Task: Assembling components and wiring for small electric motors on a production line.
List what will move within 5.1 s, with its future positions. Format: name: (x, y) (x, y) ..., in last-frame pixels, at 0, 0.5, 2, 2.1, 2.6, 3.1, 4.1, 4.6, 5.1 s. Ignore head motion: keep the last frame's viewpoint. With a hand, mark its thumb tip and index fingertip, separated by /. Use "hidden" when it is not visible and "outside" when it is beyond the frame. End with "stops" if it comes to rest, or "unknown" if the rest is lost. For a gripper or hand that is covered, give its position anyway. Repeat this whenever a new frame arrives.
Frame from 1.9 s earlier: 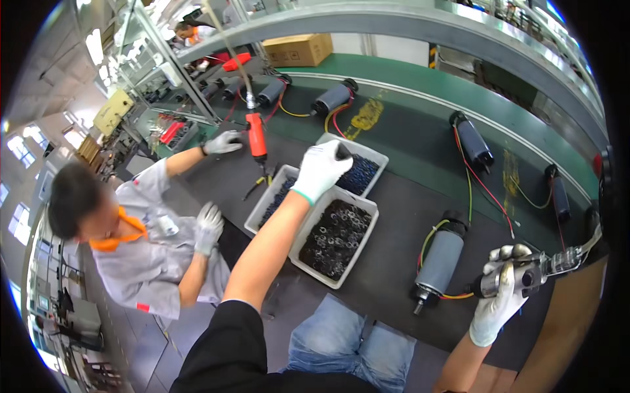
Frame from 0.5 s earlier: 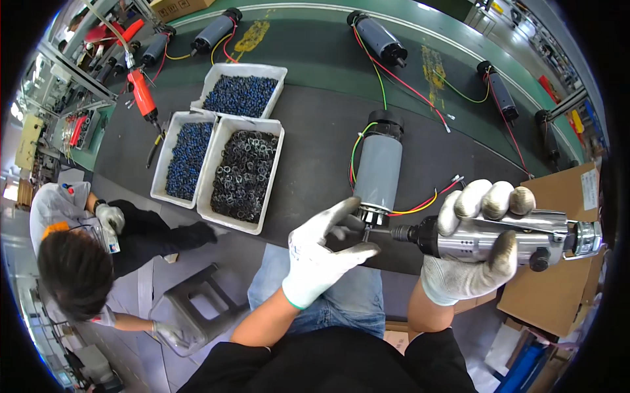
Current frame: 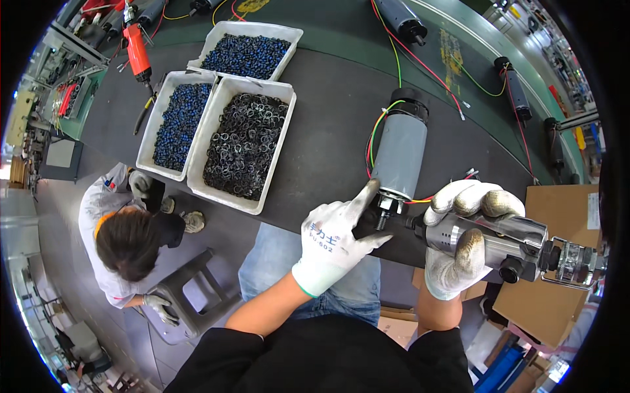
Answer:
silver pneumatic screwdriver: (492, 243) (490, 244) (506, 140) (501, 130) (481, 104) stops
gray cylindrical motor with wires: (400, 153) (398, 152) (413, 149) stops
blue-handled pliers: hidden hidden (495, 213) (495, 213) (486, 195) (414, 231) (403, 233) stops
left hand: (382, 235)/(370, 184) (383, 234)/(373, 179) (232, 178)/(232, 162) (237, 177)/(235, 161) (361, 215)/(359, 221) (367, 213)/(357, 221) (373, 225)/(359, 231) (375, 222)/(361, 229) (377, 221)/(370, 224)
right hand: (467, 255)/(491, 195) (433, 246)/(468, 198) (474, 124)/(480, 109) (468, 123)/(474, 108) (482, 206)/(492, 198) (414, 244)/(425, 238) (398, 248)/(412, 235) stops

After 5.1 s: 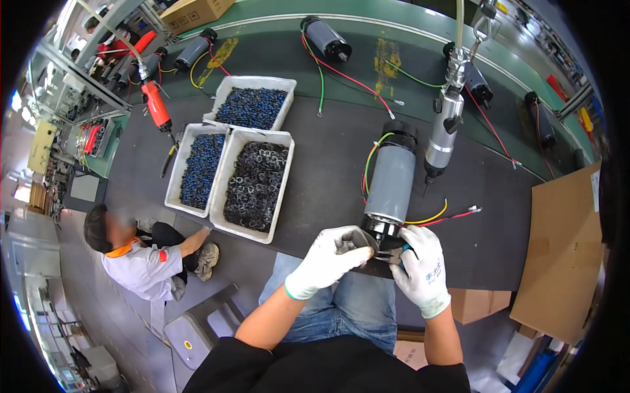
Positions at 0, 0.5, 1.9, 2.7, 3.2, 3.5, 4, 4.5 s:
gray cylindrical motor with wires: (391, 182) (391, 182) (391, 182) (391, 182) (391, 182) (391, 182) (390, 175) (382, 211)
blue-handled pliers: (397, 255) (400, 259) (397, 267) (407, 274) (407, 271) (411, 276) (451, 269) (497, 247)
left hand: (370, 251)/(365, 253) (375, 254)/(370, 257) (372, 263)/(364, 267) (380, 271)/(374, 274) (381, 264)/(376, 268) (387, 269)/(382, 272) (399, 164)/(372, 132) (400, 235)/(364, 171)
right hand: (397, 269)/(405, 259) (402, 272)/(407, 263) (397, 281)/(407, 272) (404, 291)/(417, 281) (403, 287)/(414, 277) (408, 288)/(419, 280) (439, 276)/(450, 274) (489, 265)/(510, 250)

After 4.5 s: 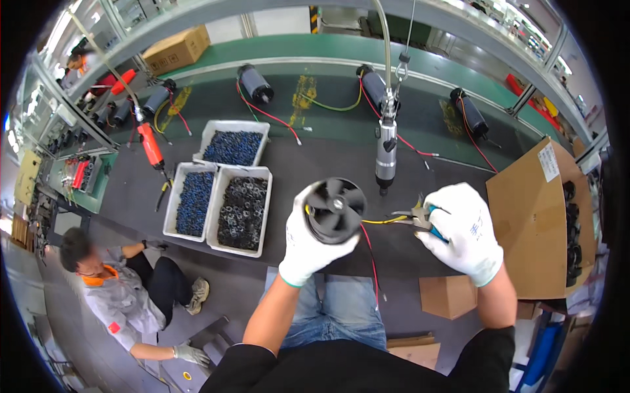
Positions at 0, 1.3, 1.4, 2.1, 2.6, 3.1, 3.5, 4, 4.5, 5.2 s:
gray cylindrical motor with wires: (335, 210) (350, 227) (357, 227) (320, 171) (323, 191) (323, 191) (323, 191) (323, 191) (323, 191) (329, 186)
gray cylindrical motor with wires: (255, 84) (255, 84) (255, 84) (255, 84) (233, 83) (266, 84) (284, 84) (303, 160) (444, 253) (505, 217)
blue-handled pliers: (421, 217) (404, 228) (410, 240) (430, 222) (432, 228) (443, 243) (430, 232) (431, 228) (433, 234) (437, 245)
left hand: (354, 230)/(320, 186) (364, 248)/(333, 197) (370, 245)/(338, 195) (341, 175)/(313, 150) (262, 90)/(234, 84) (274, 79)/(277, 85) (275, 91)/(288, 92) (328, 196)/(296, 151) (422, 302)/(419, 246) (342, 215)/(308, 164)
right hand: (427, 237)/(437, 220) (409, 247)/(423, 235) (415, 267)/(427, 253) (428, 229)/(436, 226) (426, 231)/(436, 226) (437, 246)/(450, 240) (429, 241)/(437, 240) (431, 237)/(439, 237) (433, 268)/(432, 245) (507, 212)/(508, 207)

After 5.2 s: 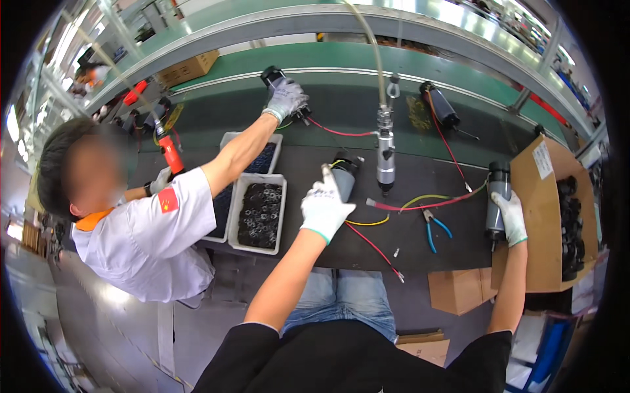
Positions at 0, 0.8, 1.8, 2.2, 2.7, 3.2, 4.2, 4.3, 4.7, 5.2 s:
gray cylindrical motor with wires: (340, 184) (320, 90) (246, 104) stops
gray cylindrical motor with wires: (498, 200) (491, 212) hidden hidden hidden hidden hidden hidden hidden (484, 219)
left hand: (352, 208)/(321, 166) (332, 104)/(308, 84) (163, 137)/(151, 138) (160, 123)/(148, 129) (188, 150)/(162, 141) (316, 266)/(315, 245) (322, 255)/(324, 239) (322, 256)/(323, 239) (320, 252)/(321, 237) (322, 260)/(324, 247)
right hand: (498, 195)/(499, 192) (487, 217)/(503, 205) (473, 210)/(490, 203) (472, 211)/(489, 203) (477, 213)/(494, 208) (475, 211)/(493, 206) (475, 214)/(490, 208) (477, 213)/(492, 209) (476, 212)/(493, 208) (479, 219)/(495, 211)

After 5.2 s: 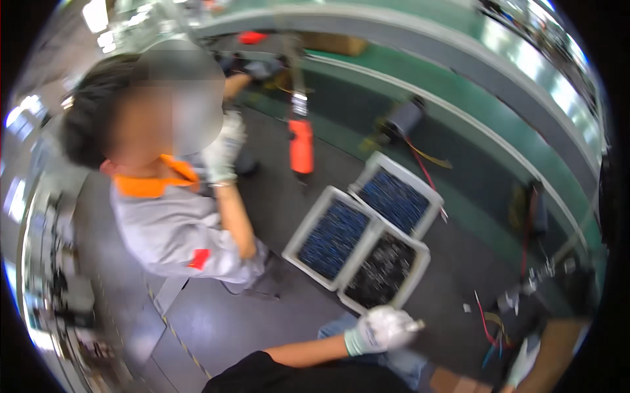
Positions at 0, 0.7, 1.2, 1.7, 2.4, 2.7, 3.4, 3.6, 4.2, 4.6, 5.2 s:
gray cylindrical motor with wires: (404, 119) (404, 119) (404, 119) (393, 103) (479, 173) (469, 266) (455, 295) stops
left hand: (408, 332)/(419, 324) (410, 354)/(424, 347) (402, 320)/(409, 303) (388, 110)/(369, 91) (483, 191)/(475, 153) (466, 282)/(466, 243) (418, 329)/(418, 292) (425, 332)/(421, 294) (427, 340)/(430, 305) (426, 339)/(426, 305) (423, 329)/(422, 305)
right hand: (527, 339)/(539, 337) (511, 353)/(534, 348) (494, 344)/(522, 331) (452, 345)/(480, 328) (468, 337)/(496, 323) (487, 350)/(508, 342) (487, 322)/(512, 308) (494, 290)/(516, 277) (497, 280)/(503, 275) stops

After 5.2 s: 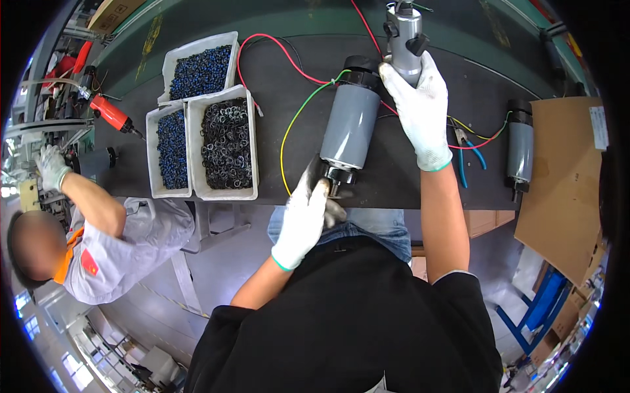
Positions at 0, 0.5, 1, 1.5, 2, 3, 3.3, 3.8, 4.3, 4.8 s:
silver pneumatic screwdriver: (406, 44) (407, 43) (436, 64) (445, 72) (431, 60) (486, 105) (477, 102) (465, 116) (461, 117) (497, 139)
gray cylindrical motor with wires: (350, 123) (347, 113) outside (158, 28) stops
gray cylindrical motor with wires: outside outside outside outside outside (332, 94) (332, 99) (319, 103) stops
left hand: (328, 185)/(314, 157) (359, 117)/(323, 75) outside outside outside (336, 154)/(295, 111) (332, 171)/(300, 125) (182, 154)/(176, 149) (189, 146)/(183, 141) (294, 185)/(269, 162)
right hand: (382, 68)/(393, 56) (387, 66)/(399, 59) (411, 78)/(418, 62) (413, 84)/(422, 66) (414, 73)/(421, 57) (433, 98)/(449, 67) (427, 98)/(442, 67) (427, 111)/(441, 80) (422, 114)/(439, 79) (514, 132)/(509, 60)

